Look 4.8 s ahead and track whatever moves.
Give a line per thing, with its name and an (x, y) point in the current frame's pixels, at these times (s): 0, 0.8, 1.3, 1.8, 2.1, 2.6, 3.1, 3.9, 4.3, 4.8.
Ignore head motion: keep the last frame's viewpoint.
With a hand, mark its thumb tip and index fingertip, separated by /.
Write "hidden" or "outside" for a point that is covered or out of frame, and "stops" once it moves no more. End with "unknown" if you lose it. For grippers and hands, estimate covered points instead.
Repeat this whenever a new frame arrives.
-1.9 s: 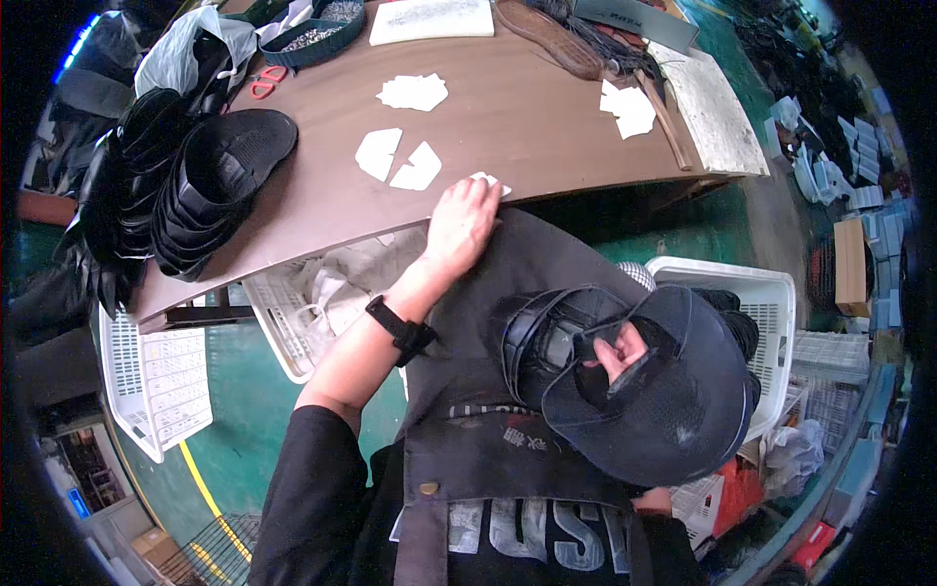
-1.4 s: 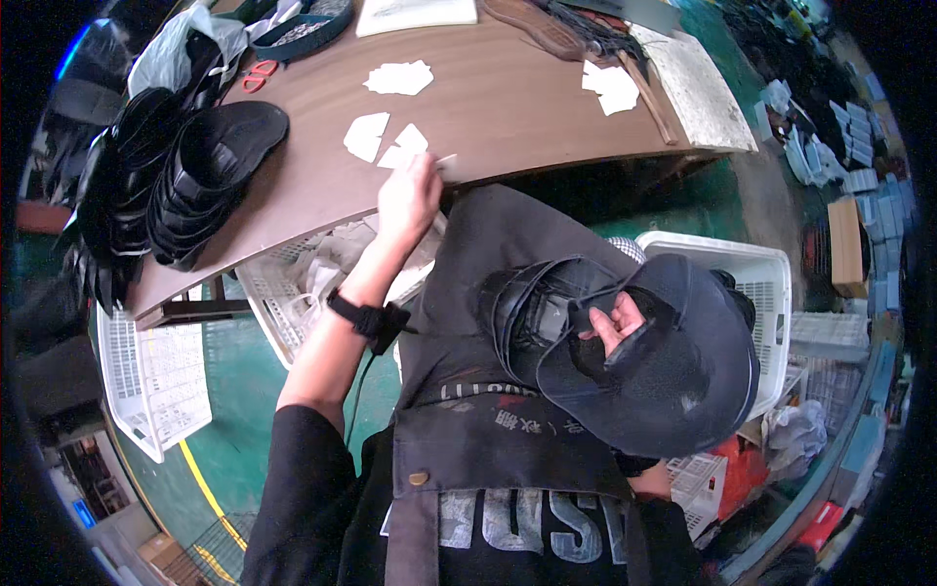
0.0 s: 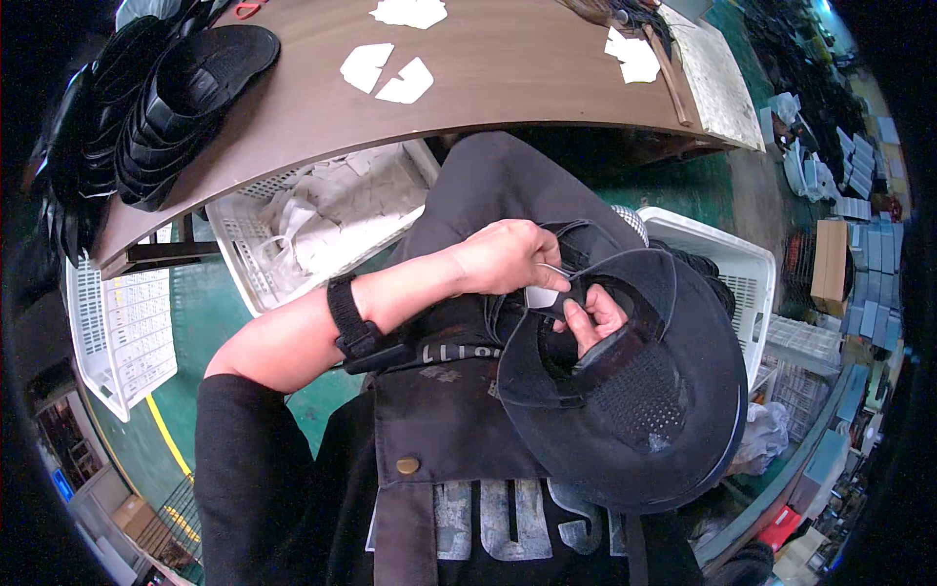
black shoe upper: (632, 384) (615, 381) (620, 398) (618, 386) (603, 408) (587, 395) (612, 388) (636, 393) (664, 174) (237, 61)
black shoe upper: (563, 258) (563, 258) (563, 258) (563, 258) (563, 258) (563, 258) (563, 258) (563, 258) (563, 258) (570, 293)
white reinforcement piece: (542, 293) (548, 305) (577, 298) (564, 305) (557, 309) (560, 308) (549, 324) (573, 301) hidden hidden
left hand: (564, 288)/(540, 272) (550, 301)/(546, 285) (570, 302)/(562, 289) (566, 308)/(564, 291) (550, 316)/(543, 299) (550, 313)/(540, 298) (536, 340)/(528, 324) (533, 289)/(578, 242) (459, 183)/(482, 158) (217, 120)/(216, 118)
right hand: (566, 304)/(568, 314) (548, 322)/(558, 331) (563, 325)/(579, 337) (563, 325)/(571, 338) (562, 323)/(579, 336) (561, 324)/(578, 338) (562, 323)/(563, 310) (604, 269)/(596, 262) (619, 221)/(617, 201) (631, 295)/(643, 282)

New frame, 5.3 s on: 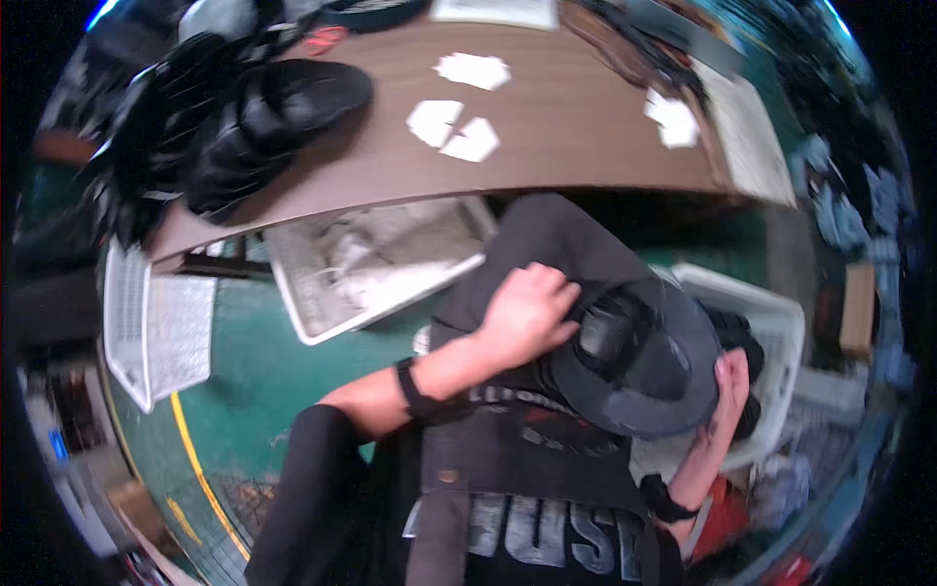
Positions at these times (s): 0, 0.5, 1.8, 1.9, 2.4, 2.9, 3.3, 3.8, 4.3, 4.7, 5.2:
black shoe upper: (641, 359) (667, 401) (656, 374) (648, 380) (635, 409) (639, 408) (661, 416) (658, 421) (625, 427) (611, 423) (612, 418)
white reinforcement piece: (471, 141) (471, 141) (586, 280) (606, 320) (594, 332) (594, 335) (600, 344) (591, 349) (589, 356) hidden hidden
left hand: (570, 326)/(576, 289) (579, 316)/(572, 319) (569, 285)/(562, 280) (591, 324)/(576, 319) (593, 328)/(583, 307) (600, 330)/(588, 314) (616, 332)/(595, 320) (597, 352)/(581, 330) (595, 344)/(579, 332) (597, 349)/(588, 340) (606, 345)/(597, 339)
right hand: (719, 361)/(722, 372) (598, 344)/(583, 332) (605, 320)/(612, 321) (604, 324)/(611, 323) (598, 342)/(607, 339) (606, 346)/(619, 337) (622, 350)/(630, 344) (610, 362)/(622, 358) stops

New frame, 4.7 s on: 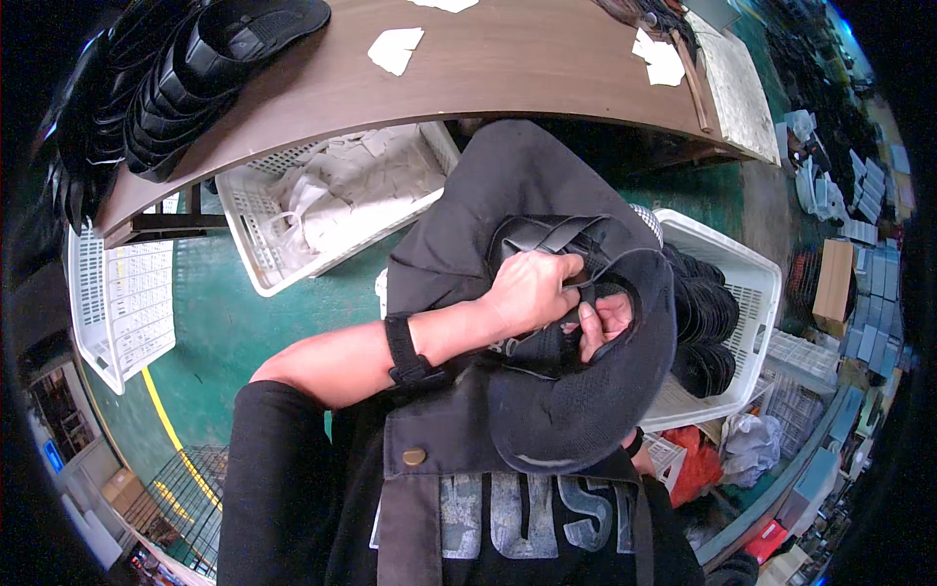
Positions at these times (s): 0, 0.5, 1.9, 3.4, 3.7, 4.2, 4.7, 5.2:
black shoe upper: (593, 374) (592, 367) (673, 133) (257, 26) stops
black shoe upper: (556, 239) (556, 239) (556, 239) (622, 355) (615, 357) (629, 342) (637, 342) (615, 339)
white reinforcement piece: hidden hidden hidden (397, 44) (397, 44) (397, 44) (384, 36) (585, 273)
left hand: (571, 287)/(561, 277) (581, 283)/(570, 276) (503, 140)/(499, 132) (536, 244)/(533, 235) (549, 260)/(542, 285) (494, 120)/(479, 118) (365, 52)/(363, 51) (569, 281)/(562, 273)
right hand: (587, 302)/(600, 302) (587, 297)/(597, 297) (647, 244)/(646, 219) (617, 304)/(604, 285) (559, 292)/(553, 265) (592, 274)/(591, 257) (591, 272)/(587, 257) (583, 267)/(583, 274)

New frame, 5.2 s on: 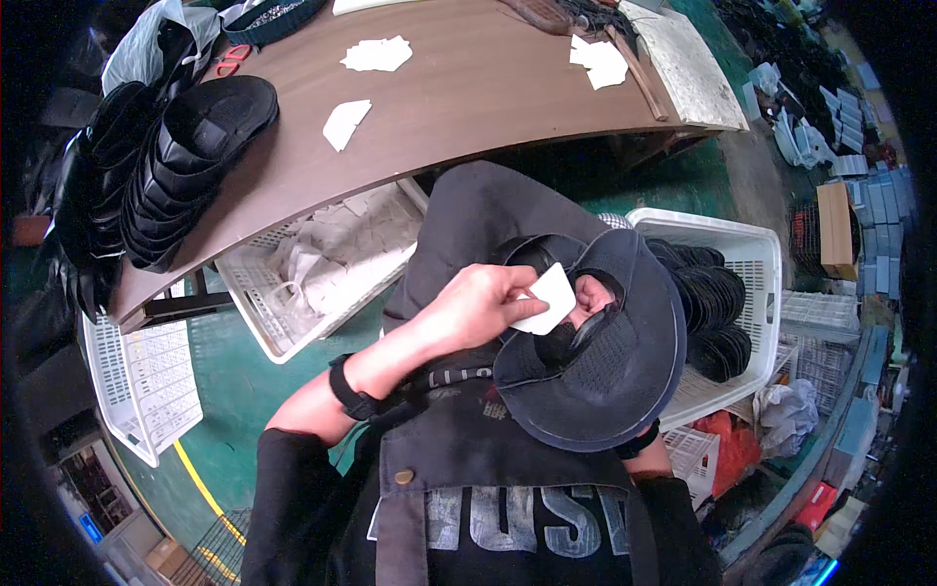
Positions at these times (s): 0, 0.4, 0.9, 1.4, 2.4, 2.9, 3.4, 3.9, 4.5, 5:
black shoe upper: (600, 352) (579, 384) (633, 367) (626, 368) (602, 375) (589, 387) (602, 346) (655, 322) (224, 110) (227, 108)
black shoe upper: (505, 269) (505, 269) (505, 269) (505, 269) (505, 269) (505, 269) (505, 269) (505, 269) (505, 269) (578, 306)
white reinforcement piece: (546, 300) (529, 304) (528, 309) (538, 305) (518, 325) (520, 327) (535, 311) (547, 254) hidden hidden
left hand: (539, 308)/(532, 302) (535, 292)/(512, 273) (541, 300)/(519, 315) (545, 294)/(527, 296) (531, 326)/(518, 329) (530, 327)/(521, 330) (533, 334)/(520, 327) (519, 325)/(534, 307) (198, 157)/(201, 157) (514, 267)/(505, 253)
right hand: (558, 290)/(561, 295) (549, 307)/(550, 307) (557, 300)/(554, 311) (564, 299)/(563, 309) (533, 318)/(542, 323) (538, 317)/(549, 320) (559, 317)/(571, 299) (561, 281)/(555, 265) (632, 313)/(638, 312) (646, 320)/(655, 308)

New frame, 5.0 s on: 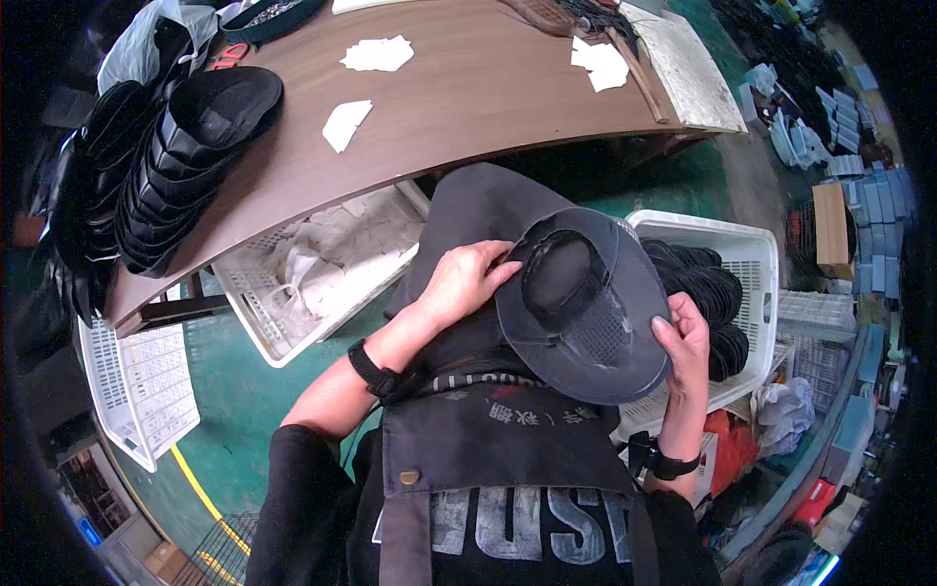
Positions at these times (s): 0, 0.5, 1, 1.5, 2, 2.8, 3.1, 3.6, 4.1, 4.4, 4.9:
black shoe upper: (589, 311) (596, 353) (609, 363) (615, 356) (615, 356) (604, 362) (611, 366) (607, 371) (617, 361) stops
white reinforcement piece: (344, 127) (344, 127) (344, 127) (351, 119) (336, 129) (538, 298) (542, 296) (530, 313) (543, 310) (525, 328) (518, 319)
left hand: (520, 270)/(509, 255) (503, 280)/(504, 287) (499, 290)/(498, 286) (355, 135)/(344, 133) (335, 138)/(318, 144) (538, 293)/(517, 284) (538, 282)/(521, 279) (538, 304)/(519, 301) (547, 315)/(537, 302) (543, 334)/(533, 333) (529, 337)/(519, 340)
right hand: (651, 323)/(660, 311) (585, 346)/(576, 342) (546, 306)/(548, 300) (553, 298)/(554, 295) (564, 293)/(562, 295) (625, 451)/(624, 449) (567, 342)/(568, 342) (543, 315)/(550, 312) (544, 320)/(552, 317) (540, 325)/(547, 324) (541, 323)/(544, 312)

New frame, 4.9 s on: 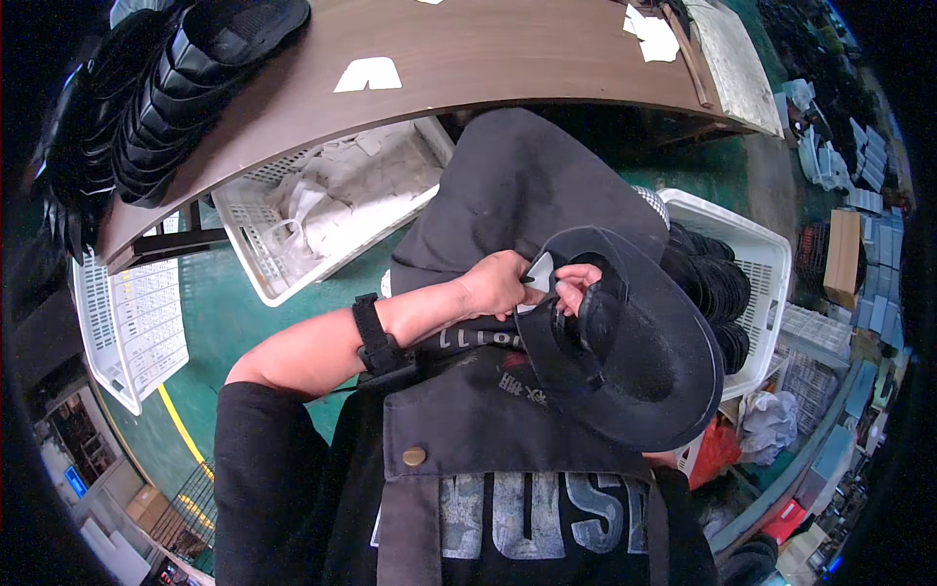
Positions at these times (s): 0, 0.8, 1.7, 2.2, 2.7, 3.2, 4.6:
black shoe upper: (627, 341) (665, 310) (242, 28) stops
white reinforcement piece: (537, 277) (585, 200) hidden hidden hidden hidden hidden
stack of black shoe uppers: hidden hidden (714, 349) (714, 349) (701, 356) (751, 351) (674, 282)
left hand: (545, 298)/(533, 299) (544, 265)/(573, 248) (219, 46)/(205, 43) (350, 95)/(369, 74) (400, 130)/(414, 118) (633, 199)/(646, 172) (593, 233)/(589, 217)
right hand: (558, 285)/(562, 274) (590, 228)/(600, 197) (660, 334)/(666, 334) (725, 354)/(743, 335) (724, 353)/(727, 339) (784, 387)/(789, 381) (701, 390)/(717, 347)

